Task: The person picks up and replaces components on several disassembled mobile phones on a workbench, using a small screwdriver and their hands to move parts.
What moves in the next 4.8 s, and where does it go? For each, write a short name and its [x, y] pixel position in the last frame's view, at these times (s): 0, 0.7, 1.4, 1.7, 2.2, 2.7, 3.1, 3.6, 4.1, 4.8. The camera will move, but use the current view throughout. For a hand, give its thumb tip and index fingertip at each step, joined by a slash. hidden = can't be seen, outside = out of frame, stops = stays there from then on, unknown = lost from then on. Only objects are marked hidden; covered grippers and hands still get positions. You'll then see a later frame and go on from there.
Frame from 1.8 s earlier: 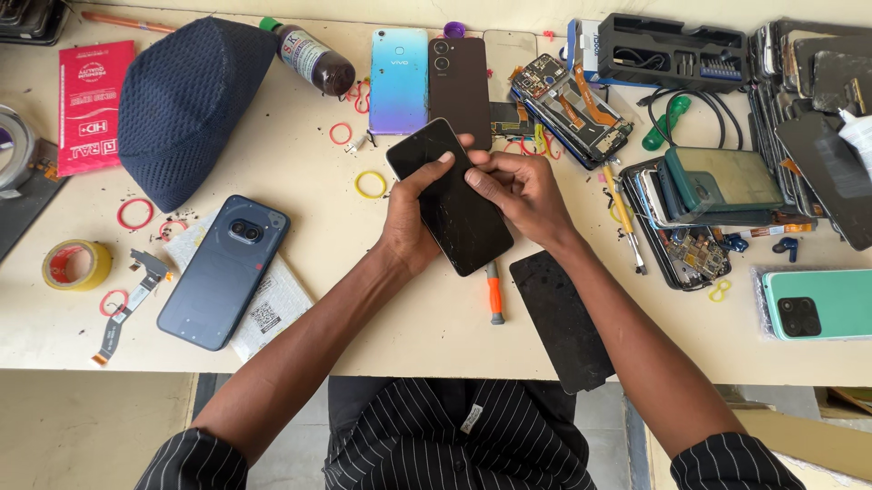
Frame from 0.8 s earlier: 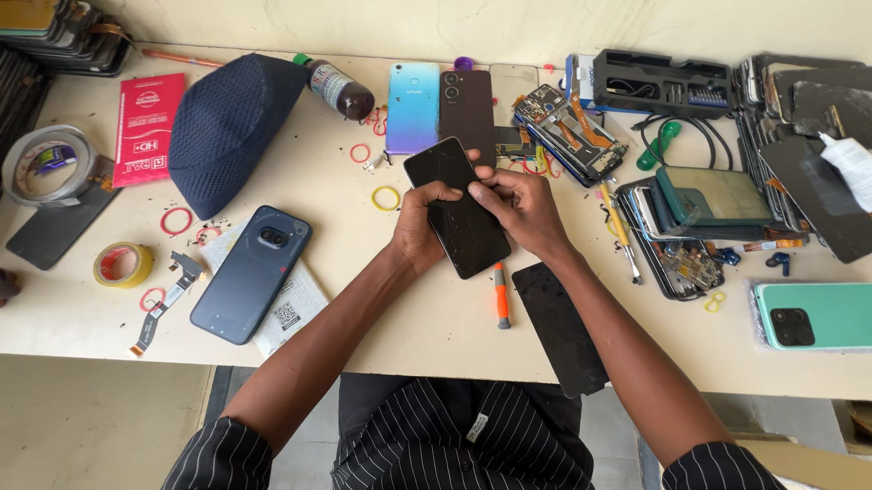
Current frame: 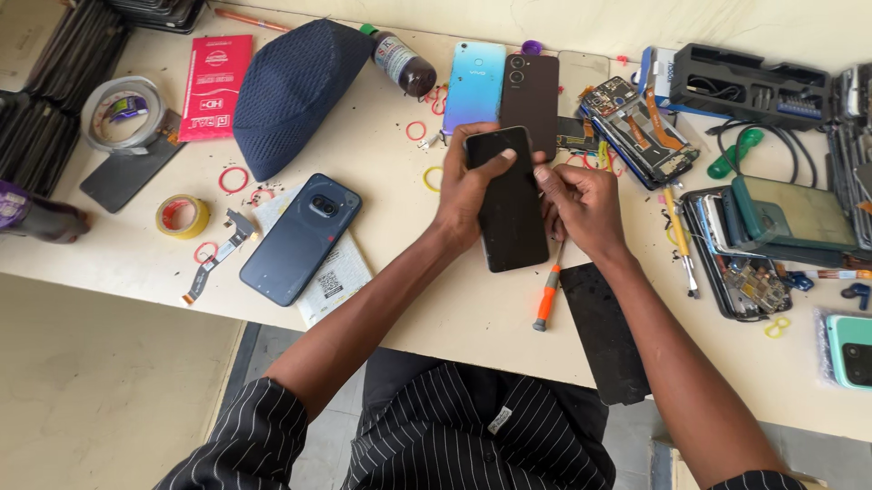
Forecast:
black phone with cracked screen: [507, 199] [486, 231] [484, 219] stops
dark brown phone: [529, 101] [528, 106] [541, 102] [531, 109] [538, 110] [535, 120] stops
opened phone with orange flex cables: [638, 131] [638, 131] [638, 131] [638, 131] [628, 112] [614, 128] [614, 124] [609, 108] [609, 110] [614, 115]
left hand: [510, 156]/[496, 133] [512, 175]/[491, 155] [501, 140]/[479, 90] [487, 159]/[494, 123] [525, 186]/[554, 146] [595, 199]/[605, 141] [594, 187]/[603, 130] [576, 152]/[581, 129] [584, 161]/[590, 119] [692, 206]/[688, 177]
right hand: [538, 172]/[542, 203] [545, 161]/[539, 125] [583, 145]/[567, 114] [552, 161]/[550, 126] [618, 155]/[608, 124] [657, 154]/[645, 109] [726, 156]/[705, 103] [628, 207]/[624, 157] [626, 190]/[641, 125] [810, 244]/[757, 156]

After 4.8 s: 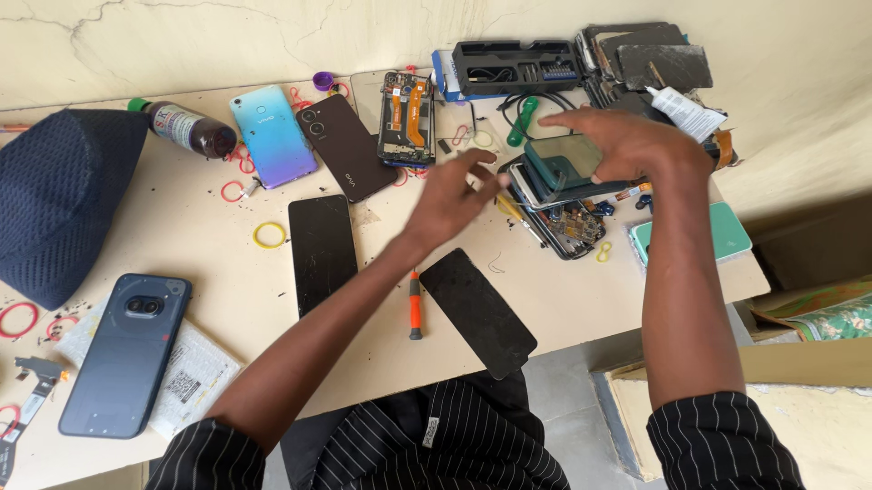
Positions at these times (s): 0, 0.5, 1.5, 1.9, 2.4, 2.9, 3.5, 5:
stack of phones topped by a dark green case: [572, 165] [563, 181] [565, 178] [568, 147] [530, 134] [544, 134] [565, 187] [631, 173]
black phone frame with exposed circuitry: [567, 225] [567, 225] [567, 225] [567, 225] [567, 225] [567, 225] [567, 225] [596, 190]
green screwdriver: [522, 121] [522, 121] [522, 121] [522, 121] hidden hidden hidden [497, 133]
looped black cable: [541, 109] [541, 109] [541, 109] hidden hidden hidden hidden [505, 137]
left hand: [503, 182]/[493, 157] [529, 188]/[521, 164] [522, 193]/[515, 161] [514, 187]/[502, 164] [473, 135]/[493, 124] [509, 81]/[513, 99] [506, 185]/[506, 149] [454, 135]/[461, 126]
right hand: [598, 183]/[535, 124] [593, 209]/[545, 146] [588, 215]/[545, 146] [577, 190]/[539, 113] [531, 179]/[497, 94] [528, 168]/[533, 78] [541, 212]/[578, 145] [598, 206]/[640, 106]

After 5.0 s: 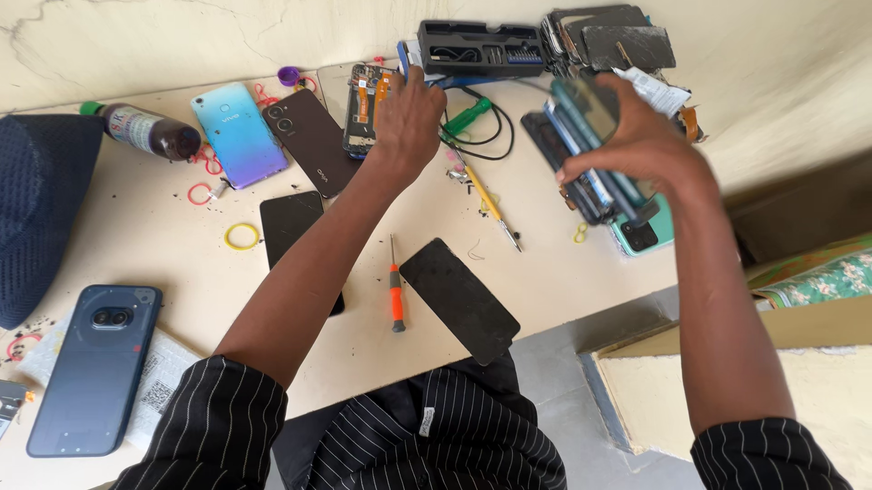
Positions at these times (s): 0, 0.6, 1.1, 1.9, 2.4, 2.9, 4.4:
stack of phones topped by a dark green case: [599, 147] [574, 175] [549, 160] [538, 167] stops
black phone frame with exposed circuitry: [565, 166] [555, 196] [534, 181] [514, 175] [501, 171] stops
navy blue cap: [42, 208] [42, 208] [42, 208] [42, 208] [42, 208] outside outside
left hand: [422, 122]/[429, 112] [430, 133]/[434, 124] [437, 158]/[429, 133] [403, 189]/[391, 163] [112, 211]/[22, 167] outside outside
right hand: [569, 182]/[604, 80] [545, 202]/[591, 101] [522, 188]/[570, 94] [457, 167]/[448, 141] [193, 225]/[166, 208] outside outside/[24, 187]

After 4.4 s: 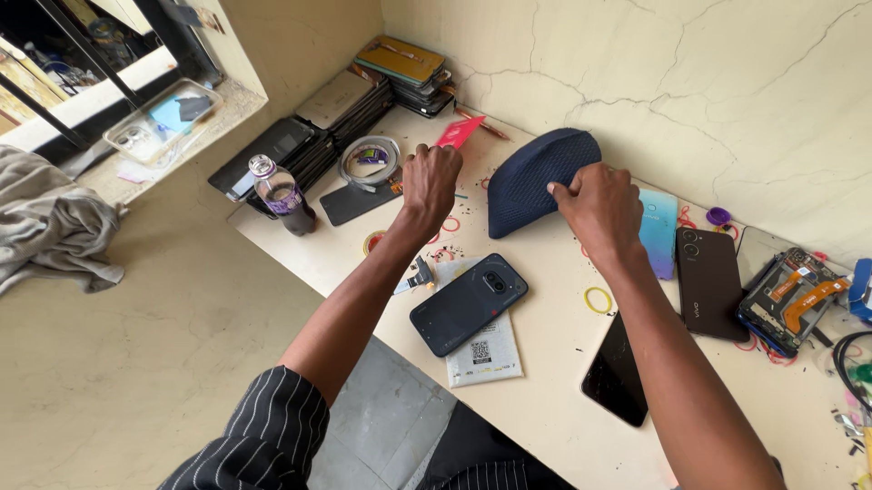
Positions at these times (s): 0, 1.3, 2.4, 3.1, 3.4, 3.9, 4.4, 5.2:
opened phone with orange flex cables: [793, 301] [793, 301] [793, 301] [801, 296] [807, 309] [829, 315] stops
navy blue cap: [538, 180] [604, 185] stops
red screen protector packet: [459, 133] [667, 132] [649, 207] [716, 247] [701, 244] [714, 248] [717, 247] [701, 238]
left hand: [438, 177]/[443, 170] [479, 171]/[457, 152] [593, 139]/[562, 157] [690, 258]/[656, 251] [685, 278]/[667, 247] [698, 296]/[695, 244] [706, 310]/[734, 261] [656, 266]/[672, 212]
right hand: [550, 188]/[572, 206] [629, 156]/[645, 147] [583, 284]/[555, 222] [745, 325]/[771, 296] [779, 353]/[784, 316] [751, 304]/[761, 285] [702, 309]/[708, 295] outside

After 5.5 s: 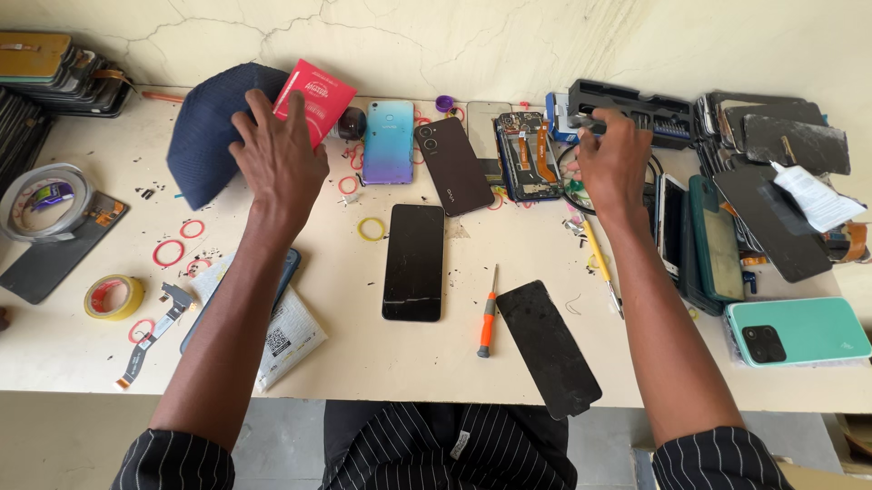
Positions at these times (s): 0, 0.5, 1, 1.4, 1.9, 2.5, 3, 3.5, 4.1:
dark brown phone: [454, 166] [454, 166] [443, 160] [435, 158] [423, 144] [386, 145] [387, 142] [392, 146] [434, 166]
opened phone with orange flex cables: [527, 155] [521, 150] [511, 149] [495, 139] [494, 136] [488, 140] [485, 139] [459, 139] [476, 135]
red screen protector packet: [311, 103] [301, 145] stops
left hand: [322, 154]/[292, 100] [409, 179]/[391, 148] [474, 207]/[475, 183] [494, 211]/[454, 163] [445, 203]/[427, 145] [378, 157]/[369, 130] [388, 154]/[369, 132] [390, 158]/[373, 134] [432, 189]/[425, 162]
right hand: [584, 134]/[589, 112] [496, 192]/[534, 131] [491, 171]/[529, 117] [471, 155]/[512, 105] [467, 157]/[512, 108] [474, 161]/[506, 122] [473, 160]/[499, 130] [444, 165]/[471, 119] [458, 178]/[499, 98]

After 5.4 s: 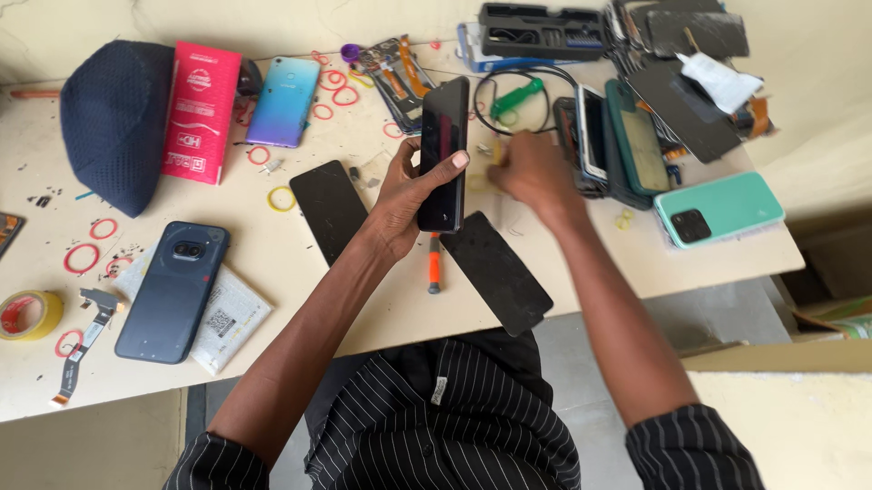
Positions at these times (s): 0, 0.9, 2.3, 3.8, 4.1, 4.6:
dark brown phone: [443, 154] [397, 174] [385, 144] [359, 144] stops
yellow-handled craft knife: [497, 154] [484, 147] [490, 110] [518, 136] [490, 149] [484, 161]
left hand: [461, 157]/[438, 143] [423, 180]/[386, 161] [404, 166]/[381, 127] [391, 159]/[383, 138] [387, 155]/[374, 141] [391, 156]/[376, 138]
right hand: [491, 172]/[505, 174] [492, 134]/[473, 147] [449, 131]/[460, 122] [456, 156]/[466, 144] [457, 157]/[452, 154] [453, 134]/[447, 146]

